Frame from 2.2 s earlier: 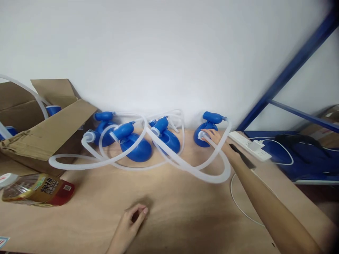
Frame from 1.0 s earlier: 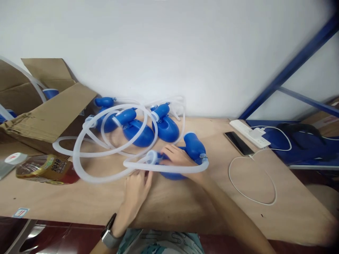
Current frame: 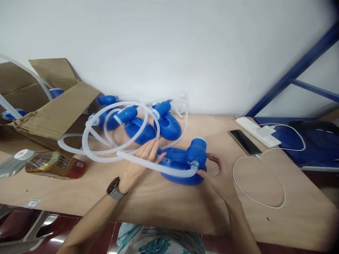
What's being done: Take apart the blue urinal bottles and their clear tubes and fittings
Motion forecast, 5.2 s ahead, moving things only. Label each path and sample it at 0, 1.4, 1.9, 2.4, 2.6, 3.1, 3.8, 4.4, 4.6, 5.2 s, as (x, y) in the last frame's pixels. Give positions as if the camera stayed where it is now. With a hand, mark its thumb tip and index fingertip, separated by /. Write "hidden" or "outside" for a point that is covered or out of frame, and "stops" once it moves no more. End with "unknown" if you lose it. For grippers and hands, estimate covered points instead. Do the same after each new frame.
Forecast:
blue urinal bottle: (180, 165) (181, 166) (188, 163) (188, 167) (186, 167) (191, 167) stops
blue funnel cup: (197, 153) (202, 154) (210, 151) (208, 153) (208, 154) (215, 156) (212, 160) (183, 146) (158, 144) (138, 145)
clear corrugated tube with cap: (93, 152) (87, 148) (94, 134) (94, 134) (94, 134) (94, 134) (87, 149) (83, 124) (78, 133) (71, 134)
white sealing ring: hidden (156, 155) (165, 151) (162, 157) (158, 153) hidden hidden hidden hidden hidden
clear lid with tab: (200, 140) (207, 140) (212, 138) (209, 139) (210, 140) (218, 141) (210, 142) (206, 132) (182, 135) (159, 137)
left hand: (162, 155)/(159, 142) (138, 159)/(140, 147) (166, 161)/(162, 157) (167, 160)/(157, 166) (161, 155)/(154, 164) (160, 158)/(160, 161) (175, 168)/(175, 153) (182, 175)/(164, 135) (159, 151)/(148, 133) (140, 150)/(133, 139)
right hand: (195, 170)/(203, 159) (191, 177)/(197, 157) (196, 174)/(203, 155) (199, 180)/(202, 159) (199, 180)/(202, 158) (215, 168)/(217, 151) (217, 137)/(200, 144) (206, 132)/(195, 133) (173, 146)/(175, 129) (158, 152)/(158, 132)

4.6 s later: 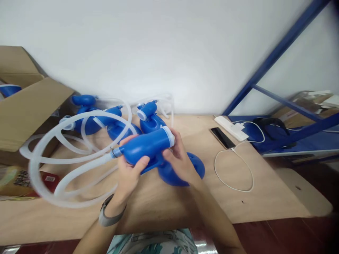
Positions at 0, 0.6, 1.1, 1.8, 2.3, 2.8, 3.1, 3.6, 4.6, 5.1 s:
blue funnel cup: (145, 147) (127, 150) (112, 170) (106, 199) (115, 193) (110, 191) (106, 190) (106, 184) (118, 181) (122, 189)
clear corrugated tube with cap: (45, 141) (35, 143) (36, 141) (15, 148) (26, 130) (21, 128) (18, 126) (13, 126) (3, 123) (0, 137)
white sealing ring: hidden hidden hidden hidden hidden hidden (132, 183) (128, 177) (141, 174) (144, 188)
clear lid with tab: (169, 136) (151, 138) (147, 159) (146, 176) (145, 185) (147, 183) (152, 169) (155, 167) (162, 164) (162, 164)
left hand: (147, 154)/(134, 136) (126, 154)/(118, 143) (114, 182)/(111, 155) (110, 215)/(102, 187) (117, 192)/(108, 179) unknown
right hand: (161, 148)/(162, 130) (146, 155)/(145, 134) (122, 158)/(119, 150) (123, 168)/(121, 181) (135, 178)/(131, 176) (141, 170)/(133, 180) (140, 168)/(143, 159) (145, 165)/(137, 160) (134, 181)/(136, 182) (143, 195)/(148, 203)

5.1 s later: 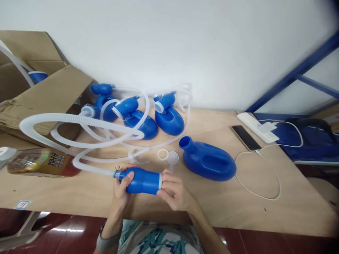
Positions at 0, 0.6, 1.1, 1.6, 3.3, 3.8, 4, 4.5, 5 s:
blue funnel cup: (141, 181) (137, 191) (138, 195) (136, 195) hidden hidden (186, 191) (204, 120) (214, 121)
clear corrugated tube with cap: (34, 121) (45, 114) (36, 168) (61, 136) hidden hidden (245, 233) (217, 146) (221, 144)
white sealing ring: (160, 182) (165, 154) stops
left hand: (128, 170)/(131, 167) (137, 175)/(135, 176) (140, 177)/(137, 180) (140, 187)/(132, 179) unknown
right hand: (163, 190)/(167, 198) (161, 159)/(159, 158) (173, 171)/(173, 162) (146, 158)/(156, 129) unknown

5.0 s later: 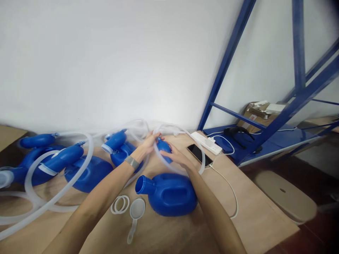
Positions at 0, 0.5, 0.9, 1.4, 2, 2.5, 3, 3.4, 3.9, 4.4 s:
blue urinal bottle: (171, 195) (171, 195) (171, 195) (171, 195) (171, 195) (171, 195) (171, 195) (171, 195) (164, 193) (173, 197)
blue funnel cup: (164, 150) (166, 151) (172, 154) (176, 155) (179, 152) (180, 154) (207, 149) (118, 222) (99, 216) (157, 174)
clear corrugated tube with cap: (177, 169) (177, 169) (177, 172) (180, 172) (185, 131) (178, 132) (175, 133) (171, 136) stops
left hand: (161, 130)/(162, 131) (161, 132)/(162, 135) (164, 134)/(166, 137) (166, 137)/(166, 140) (173, 154)/(170, 152) (177, 162)/(167, 159) (178, 156)/(173, 160) (112, 244)/(115, 199) (95, 234)/(93, 207) (157, 179)/(157, 176)
right hand: (160, 151)/(162, 139) (161, 154)/(161, 141) (166, 153)/(163, 144) (171, 153)/(167, 145) (175, 157)/(172, 144) (185, 163)/(178, 149) (203, 157)/(203, 137) (122, 239)/(108, 207) (139, 219)/(140, 188) (170, 203)/(177, 179)

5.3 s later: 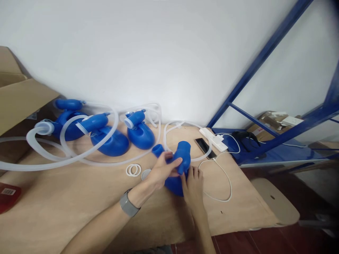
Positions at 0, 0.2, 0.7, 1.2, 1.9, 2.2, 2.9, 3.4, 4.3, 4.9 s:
blue urinal bottle: (176, 180) (179, 176) (188, 142) (180, 141) stops
blue funnel cup: (182, 157) (184, 157) (197, 127) (188, 125) stops
clear lid with tab: (129, 123) (129, 123) (129, 123) (129, 123) (130, 124) (129, 130) (128, 130) (119, 145) (118, 180) (118, 180)
white sealing ring: hidden hidden hidden hidden hidden hidden hidden (132, 127) (132, 130) (133, 174)
blue funnel cup: (137, 118) (137, 118) (137, 118) (137, 118) (139, 119) (140, 125) (138, 127) (141, 125) stops
left hand: (183, 156)/(174, 153) (180, 162)/(174, 159) (95, 184)/(98, 184) (104, 172)/(108, 166) (138, 122)/(132, 118) (135, 130)/(133, 122) (137, 126)/(133, 125) (116, 142)/(119, 139) (135, 133)/(133, 137) (137, 180)/(136, 184)
right hand: (184, 171)/(184, 166) (190, 168)/(188, 166) (194, 133)/(198, 135) (181, 134)/(195, 132) (139, 135)/(146, 125) (138, 141)/(151, 124) (135, 132)/(137, 120) (136, 132)/(141, 119) (136, 131)/(140, 120) (136, 133)/(147, 116)

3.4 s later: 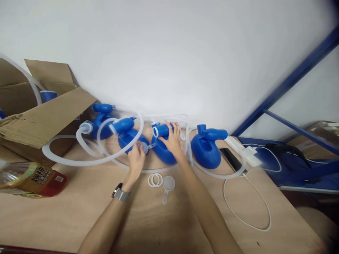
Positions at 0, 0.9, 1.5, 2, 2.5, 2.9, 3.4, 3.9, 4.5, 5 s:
clear lid with tab: (144, 148) (143, 184) stops
white sealing ring: (155, 131) (155, 135) (155, 179) (157, 186) stops
left hand: (141, 145)/(143, 142) (159, 138)/(157, 142) (159, 186)/(158, 190) (165, 135)/(159, 125) (164, 136)/(160, 128) stops
right hand: (159, 136)/(165, 124) (159, 136)/(163, 125) (159, 137)/(171, 121) (170, 116)/(171, 123) (167, 119)/(169, 125) (170, 121)/(169, 125) (172, 120)/(171, 122) (173, 120)/(171, 122) (170, 121)/(170, 121) (169, 126)/(172, 124)

